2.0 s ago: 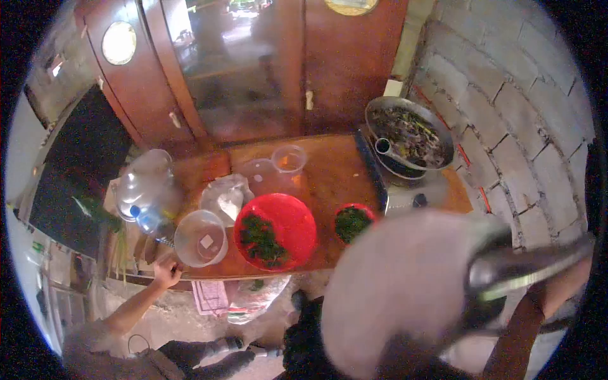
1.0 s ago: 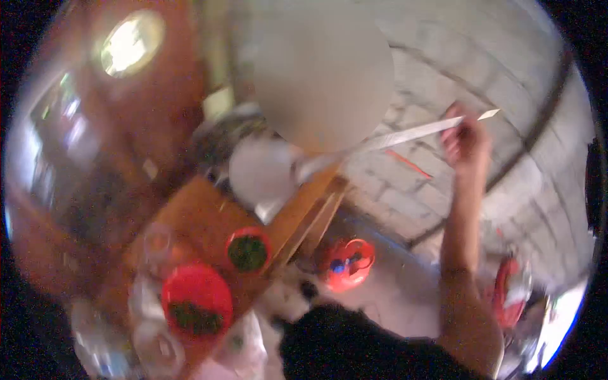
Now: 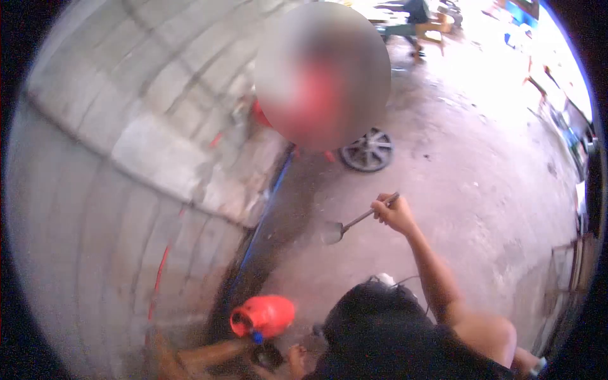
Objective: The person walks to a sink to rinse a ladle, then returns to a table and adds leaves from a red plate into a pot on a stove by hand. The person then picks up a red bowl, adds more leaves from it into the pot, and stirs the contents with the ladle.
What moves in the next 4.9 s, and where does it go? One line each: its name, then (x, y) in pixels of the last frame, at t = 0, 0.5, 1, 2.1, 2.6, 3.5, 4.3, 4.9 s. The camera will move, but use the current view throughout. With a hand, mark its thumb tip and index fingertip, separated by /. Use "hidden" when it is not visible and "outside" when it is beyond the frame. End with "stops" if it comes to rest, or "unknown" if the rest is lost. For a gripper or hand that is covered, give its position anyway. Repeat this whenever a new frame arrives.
long metal ladle: (355, 221) (448, 150) (458, 82) (329, 12) (321, 14) hidden (409, 78) (443, 114)
left hand: (304, 342)/(304, 344) (348, 217)/(347, 221) (420, 91)/(420, 97) (310, 19)/(309, 22) (306, 27)/(307, 29) (401, 72)/(404, 74) (457, 83)/(457, 84) (482, 136)/(482, 141)
right hand: (375, 202)/(376, 210) (465, 148)/(463, 154) (471, 83)/(470, 86) (334, 11)/(334, 12) (325, 13)/(325, 14) (353, 34)/(350, 35) (409, 75)/(407, 76) (429, 106)/(431, 111)

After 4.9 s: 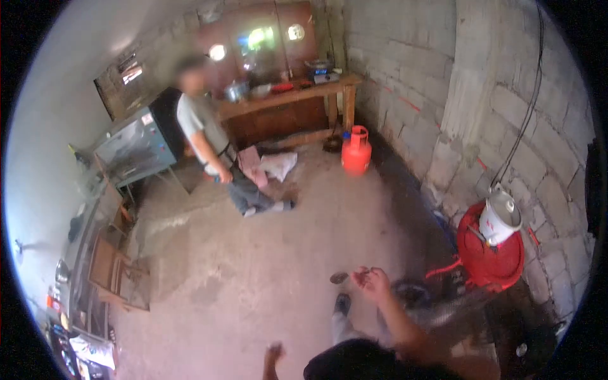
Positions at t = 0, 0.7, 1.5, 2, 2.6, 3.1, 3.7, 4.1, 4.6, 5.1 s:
long metal ladle: (348, 277) (395, 114) (364, 114) (353, 114) (326, 106) (319, 82) (304, 84) stops
left hand: (283, 346)/(281, 341) (297, 279)/(297, 283) (311, 136)/(312, 139) (307, 164)/(307, 168) (309, 162)/(311, 165) (307, 149)/(307, 151) (311, 150)/(310, 153) (304, 151)/(303, 152) (287, 119)/(288, 123) (275, 91)/(276, 96)
right hand: (368, 268)/(363, 268) (381, 124)/(379, 126) (366, 185)/(368, 188) (360, 121)/(363, 123) (338, 109)/(340, 110) (328, 83)/(328, 83) (313, 84)/(312, 83) (314, 85)/(313, 83) (311, 83)/(315, 84) (317, 79)/(319, 79)

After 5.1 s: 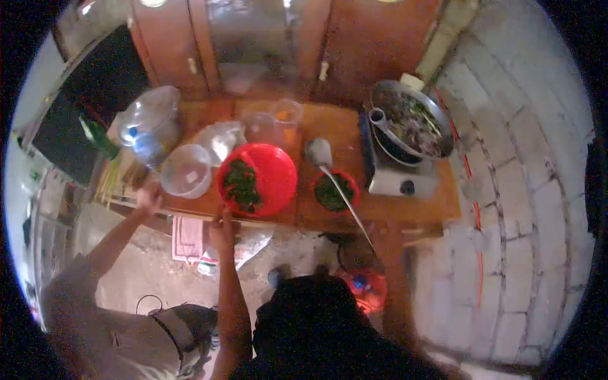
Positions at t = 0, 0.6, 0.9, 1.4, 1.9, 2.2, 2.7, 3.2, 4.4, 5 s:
long metal ladle: (338, 188) (322, 158) stops
red divided plate: (257, 180) (255, 181) (251, 195) (276, 223) (348, 217) (362, 211) (347, 227) (348, 234) (329, 235) (325, 229)
handful of green leaves: (242, 185) (242, 185) (233, 200) (258, 238) (341, 193) (440, 95) (439, 75) (446, 99) (412, 120) (412, 120)
small bunch of green leaves: hidden hidden hidden hidden (319, 236) (338, 231) (322, 247) (325, 255) (307, 258) (305, 249)
left hand: (227, 208)/(230, 213) (230, 202)/(229, 195) (224, 221)/(225, 215) (241, 250)/(236, 236) (298, 231)/(297, 218) (315, 226)/(311, 211) (302, 247)/(296, 229) (307, 256)/(300, 240) (287, 265)/(278, 248) (285, 248)/(282, 231)
right hand: (377, 225)/(384, 220) (332, 214)/(332, 204) (247, 216)/(236, 192) (265, 247)/(250, 230) (357, 202)/(348, 192) (455, 104)/(448, 94) (436, 70)/(442, 64) (448, 94)/(451, 91) (434, 105)/(434, 100) (329, 239)/(319, 225)

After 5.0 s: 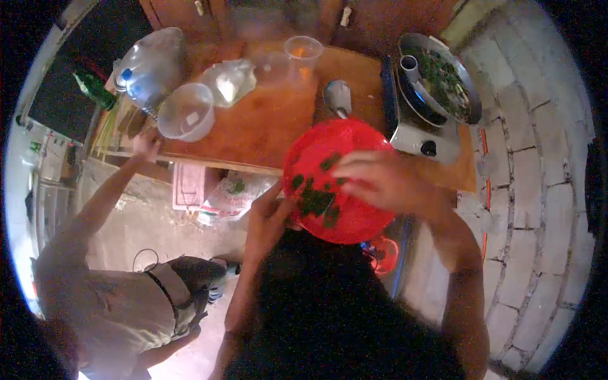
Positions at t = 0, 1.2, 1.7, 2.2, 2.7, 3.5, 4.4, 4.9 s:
red divided plate: (340, 180) (374, 187) (368, 183) (339, 184) (320, 182) (329, 187) (367, 187) (379, 196)
small bunch of green leaves: (316, 201) (361, 178) (345, 174) (321, 173) (302, 174) (311, 178) (372, 171) (488, 54)
thin pale stem: hidden hidden hidden (329, 161) (320, 147) (305, 125) hidden hidden
left hand: (293, 199)/(290, 179) (321, 194)/(320, 171) (312, 195)/(310, 173) (291, 198)/(290, 178) (275, 199)/(277, 182) (284, 202)/(283, 182) (318, 198)/(317, 180) (329, 207)/(325, 186)
right hand: (347, 193)/(337, 175) (379, 156)/(371, 162) (360, 194)/(364, 188) (335, 175)/(341, 170) (329, 168)/(332, 166) (316, 143)/(316, 135) (376, 165)/(376, 159) (494, 46)/(497, 42)

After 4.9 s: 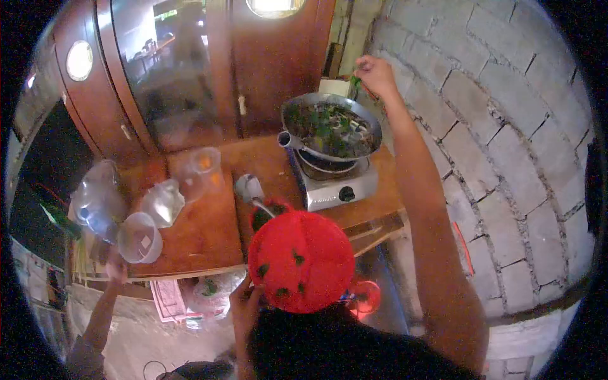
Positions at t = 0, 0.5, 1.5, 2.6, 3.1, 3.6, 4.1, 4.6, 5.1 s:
red divided plate: (301, 261) (291, 260) (278, 264) (282, 264) (290, 267) (295, 263) (272, 268) (245, 283) (232, 285)
left hand: (262, 286)/(255, 270) (255, 287)/(246, 273) (244, 287)/(241, 270) (245, 283)/(244, 270) (257, 285)/(255, 271) (260, 282)/(257, 267) (238, 297)/(229, 284) (227, 321)/(220, 313) (219, 324)/(207, 321)
right hand: (357, 70)/(359, 63) (368, 107)/(369, 104) (285, 263)/(280, 257) (264, 289)/(261, 286) (267, 276)/(262, 270) (280, 285)/(277, 279) (378, 112)/(380, 107) (338, 83)/(337, 85) (345, 82)/(346, 82)

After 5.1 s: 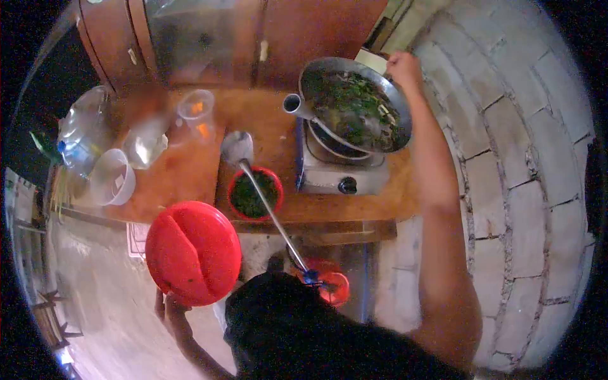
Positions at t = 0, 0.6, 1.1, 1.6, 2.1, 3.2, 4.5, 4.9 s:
long metal ladle: (264, 199) (264, 199) (264, 199) (260, 186) (165, 204) (162, 214) (153, 222) (153, 222)
red divided plate: (193, 253) (173, 223) (173, 201) (175, 197) stops
small red bowl of leaves: (256, 194) (256, 194) (256, 194) (256, 194) (256, 194) (258, 196) (237, 201) (225, 208)
left hand: (169, 293)/(160, 284) (141, 257)/(140, 247) (141, 228)/(143, 217) (146, 227)/(147, 220) (153, 234)/(150, 224) (171, 223)/(167, 215) (197, 208)/(225, 199) (192, 213)/(212, 207)
right hand: (389, 60)/(391, 60) (397, 97)/(394, 95) (311, 196)/(316, 185) (281, 230)/(287, 218) (205, 249)/(197, 229) (277, 205)/(283, 204) (245, 220)/(253, 196) (237, 219)/(234, 200)

